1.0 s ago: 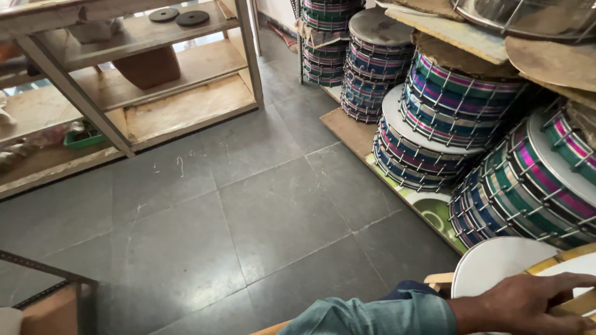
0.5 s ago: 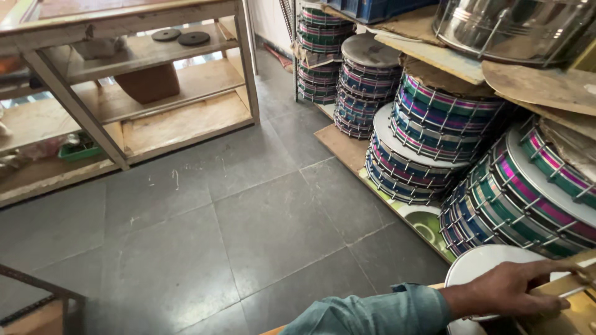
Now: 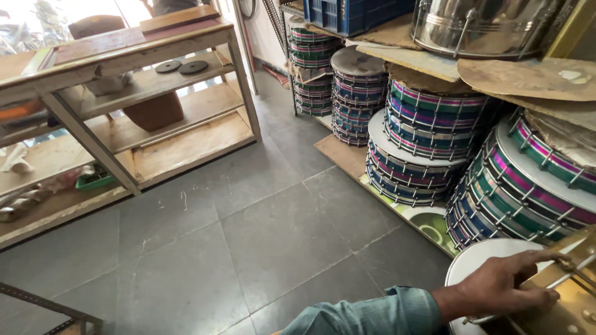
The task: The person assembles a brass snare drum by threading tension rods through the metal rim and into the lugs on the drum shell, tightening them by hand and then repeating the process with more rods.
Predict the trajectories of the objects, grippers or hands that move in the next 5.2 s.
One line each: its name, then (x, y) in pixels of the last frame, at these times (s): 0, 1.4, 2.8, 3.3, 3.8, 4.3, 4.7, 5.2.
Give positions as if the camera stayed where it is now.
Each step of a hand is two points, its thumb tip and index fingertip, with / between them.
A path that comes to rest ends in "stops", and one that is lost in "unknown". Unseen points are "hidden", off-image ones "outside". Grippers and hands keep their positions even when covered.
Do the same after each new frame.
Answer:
brass snare drum: (563, 296) (595, 321) outside outside (582, 329) (589, 320) outside outside
left hand: (549, 297)/(550, 257) (541, 309)/(553, 269) (527, 297)/(519, 265) (544, 305)/(540, 261) (534, 301)/(548, 260) (537, 299)/(545, 261) (542, 304)/(551, 262) (545, 307)/(550, 265)
right hand: (552, 275)/(581, 256) outside outside outside outside outside outside outside

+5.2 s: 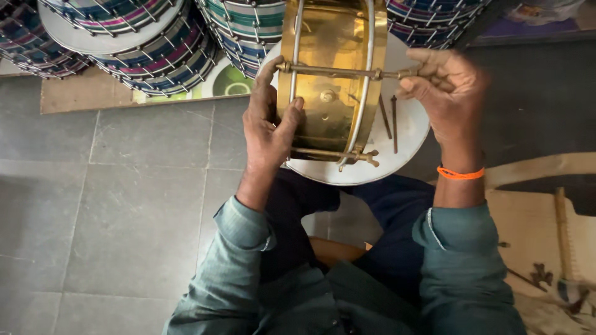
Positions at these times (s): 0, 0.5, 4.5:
brass tension rod: (335, 72) (338, 72) (362, 55)
left hand: (298, 100)/(274, 59) (299, 101)/(274, 61) (309, 63)/(309, 46)
right hand: (406, 78)/(413, 58) (405, 83)/(410, 73) (418, 65)/(422, 73)

